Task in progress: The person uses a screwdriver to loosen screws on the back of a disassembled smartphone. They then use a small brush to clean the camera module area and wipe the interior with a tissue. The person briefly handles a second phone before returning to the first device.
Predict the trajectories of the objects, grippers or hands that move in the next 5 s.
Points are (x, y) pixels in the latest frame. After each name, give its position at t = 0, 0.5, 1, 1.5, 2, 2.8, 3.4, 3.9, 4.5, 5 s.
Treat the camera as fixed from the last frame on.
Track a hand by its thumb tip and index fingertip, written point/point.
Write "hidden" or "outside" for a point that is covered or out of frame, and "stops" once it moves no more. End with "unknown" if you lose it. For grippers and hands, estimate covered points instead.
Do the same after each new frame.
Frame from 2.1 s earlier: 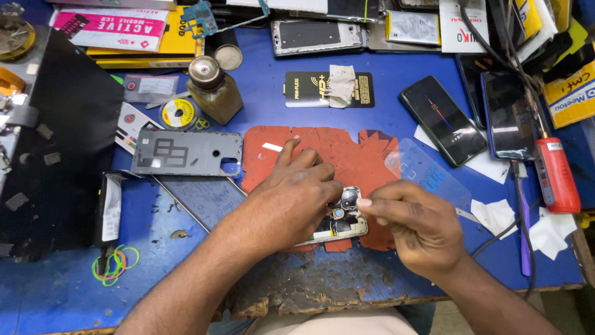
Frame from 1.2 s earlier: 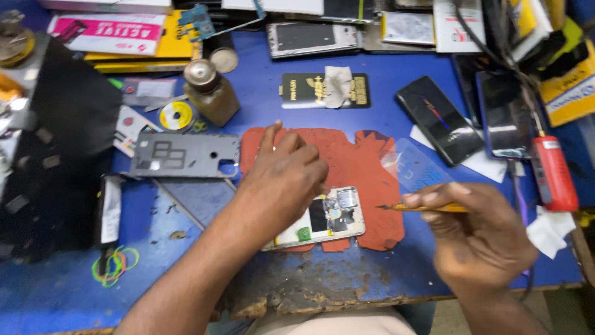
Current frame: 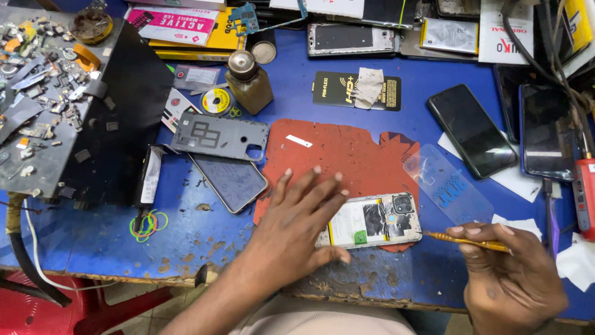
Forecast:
opened smartphone with light blue frame: (364, 221) (365, 222) (346, 216) (330, 203) (334, 206) (336, 207) (342, 211) stops
gold precision screwdriver: (470, 242) (468, 238) (379, 234) hidden hidden hidden (325, 238) hidden hidden hidden
left hand: (346, 257)/(340, 192) (312, 212)/(310, 161) (312, 249)/(299, 181) (297, 240)/(284, 173) (299, 246)/(284, 179) (299, 248)/(285, 182) (298, 244)/(295, 239) (296, 243)/(294, 238) (297, 240)/(297, 229) (292, 241)/(293, 233)
right hand: (466, 241)/(497, 226) (464, 240)/(497, 223) (380, 237)/(398, 212) (309, 232)/(299, 215) (306, 239)/(281, 227) (315, 237)/(289, 218) (325, 239)/(318, 216) (319, 251)/(300, 236) (326, 242)/(295, 227) (319, 241)/(291, 231)

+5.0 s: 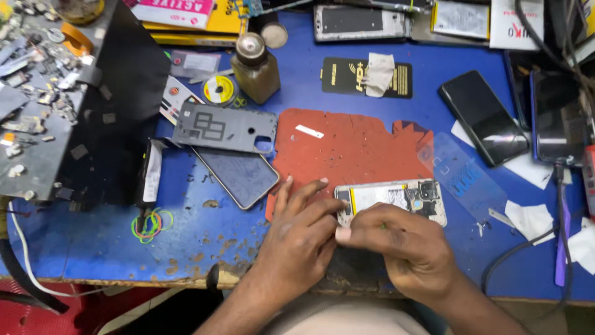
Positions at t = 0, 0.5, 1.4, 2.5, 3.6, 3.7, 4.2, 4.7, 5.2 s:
opened smartphone with light blue frame: (390, 200) (388, 192) (385, 191) (383, 191) (384, 193) (385, 193) (379, 190) stops
left hand: (336, 237)/(338, 229) (337, 240)/(334, 231) (322, 226)/(323, 213) (319, 230)/(320, 216) (325, 229)/(318, 219) (323, 228)/(319, 216) (297, 213)/(306, 201) (328, 162)/(313, 152) (291, 151)/(288, 146)
right hand: (371, 237)/(349, 229) (361, 236)/(350, 216) (349, 215)/(340, 193) (338, 219)/(316, 206) (351, 223)/(340, 196) (347, 220)/(339, 192) (342, 214)/(325, 196) (345, 218)/(320, 212) (321, 210)/(298, 198)

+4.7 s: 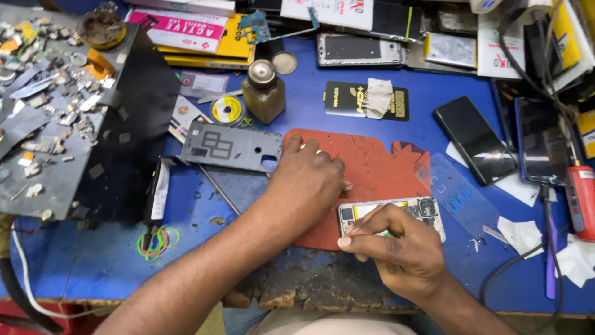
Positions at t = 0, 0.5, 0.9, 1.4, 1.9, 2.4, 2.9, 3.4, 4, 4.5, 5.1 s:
opened smartphone with light blue frame: (390, 208) (390, 208) (390, 208) (374, 215) (367, 219) (373, 210) (369, 206) (361, 200) stops
left hand: (344, 185)/(329, 176) (311, 176)/(308, 171) (300, 193)/(306, 192) (308, 202)/(308, 201) (315, 206)/(320, 198) (315, 204)/(319, 196) (313, 204)/(318, 197) (305, 185)/(313, 180) (299, 168)/(309, 161) (307, 177)/(310, 171) (310, 180)/(311, 175)
right hand: (364, 240)/(345, 236) (340, 232)/(322, 222) (345, 227)/(321, 209) (344, 224)/(319, 202) (346, 212)/(346, 183) (332, 231)/(319, 212) (336, 228)/(319, 208) (348, 206)/(346, 179) (338, 217)/(316, 203) (340, 212)/(317, 197) (335, 212)/(320, 194)

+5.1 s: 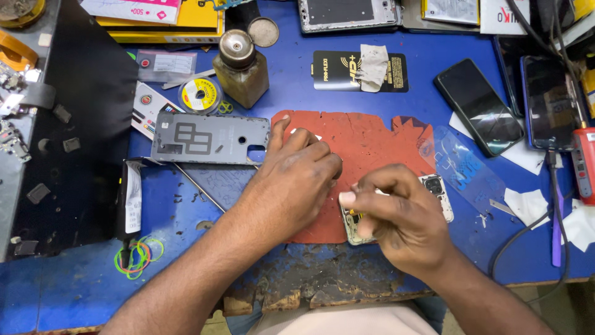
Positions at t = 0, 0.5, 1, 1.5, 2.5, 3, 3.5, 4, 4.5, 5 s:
opened smartphone with light blue frame: (395, 203) (395, 203) (395, 203) (391, 201) (378, 214) (377, 214) (382, 215) stops
left hand: (330, 182)/(330, 175) (326, 190)/(331, 183) (322, 177)/(329, 170) (329, 196)/(332, 182) (340, 226)/(340, 187) (343, 223)/(339, 185) (339, 201)/(343, 184) (324, 180)/(332, 170) (343, 215)/(341, 191) (345, 216)/(341, 192)
right hand: (363, 218)/(350, 203) (366, 217)/(354, 200) (374, 192)/(373, 164) (354, 203)/(341, 195) (364, 193)/(347, 180) (356, 195)/(348, 171) (380, 194)/(378, 164) (374, 194)/(368, 172) (368, 194)/(357, 180) (373, 189)/(360, 176)

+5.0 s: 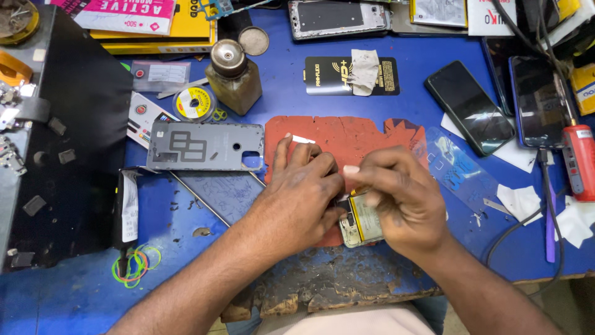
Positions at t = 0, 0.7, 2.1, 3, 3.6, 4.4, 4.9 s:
opened smartphone with light blue frame: (375, 216) (376, 217) (394, 202) (395, 202) (394, 206) (395, 214) (395, 214)
gold precision screwdriver: (359, 192) (360, 194) hidden hidden hidden (506, 187) (544, 198)
left hand: (340, 219)/(336, 195) (341, 219)/(336, 196) (343, 228)/(352, 211) (345, 225)/(355, 209) (346, 225)/(351, 212) (325, 173)/(331, 167) (355, 191)/(369, 170)
right hand: (366, 192)/(352, 179) (362, 197)/(356, 169) (380, 229)/(364, 226) (379, 228)/(369, 218) (378, 230)/(372, 215) (498, 189)/(537, 174) (532, 203)/(556, 171)

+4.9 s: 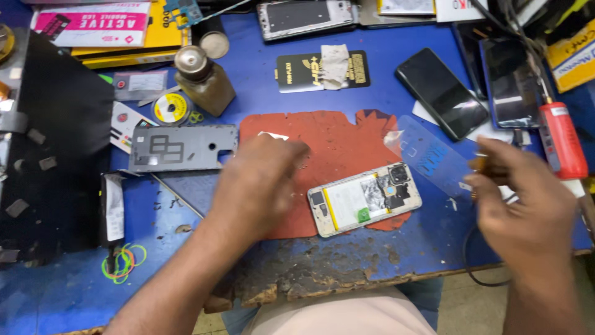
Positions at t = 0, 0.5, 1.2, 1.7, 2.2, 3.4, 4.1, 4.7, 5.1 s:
opened smartphone with light blue frame: (364, 199) (390, 191) (376, 189) (364, 212) (303, 202) (55, 292) (81, 278) (107, 295) (232, 245)
gold precision screwdriver: (478, 169) (446, 185) (443, 183) stops
left hand: (295, 173)/(306, 153) (391, 218)/(384, 192) (358, 227)/(365, 220) (245, 268)/(227, 279) outside outside outside outside (95, 273)/(104, 267)
right hand: (470, 175)/(485, 142) (477, 180)/(488, 157) (407, 201)/(411, 150) (362, 214)/(344, 178) (258, 231)/(247, 182) outside outside outside (167, 294)/(164, 235)

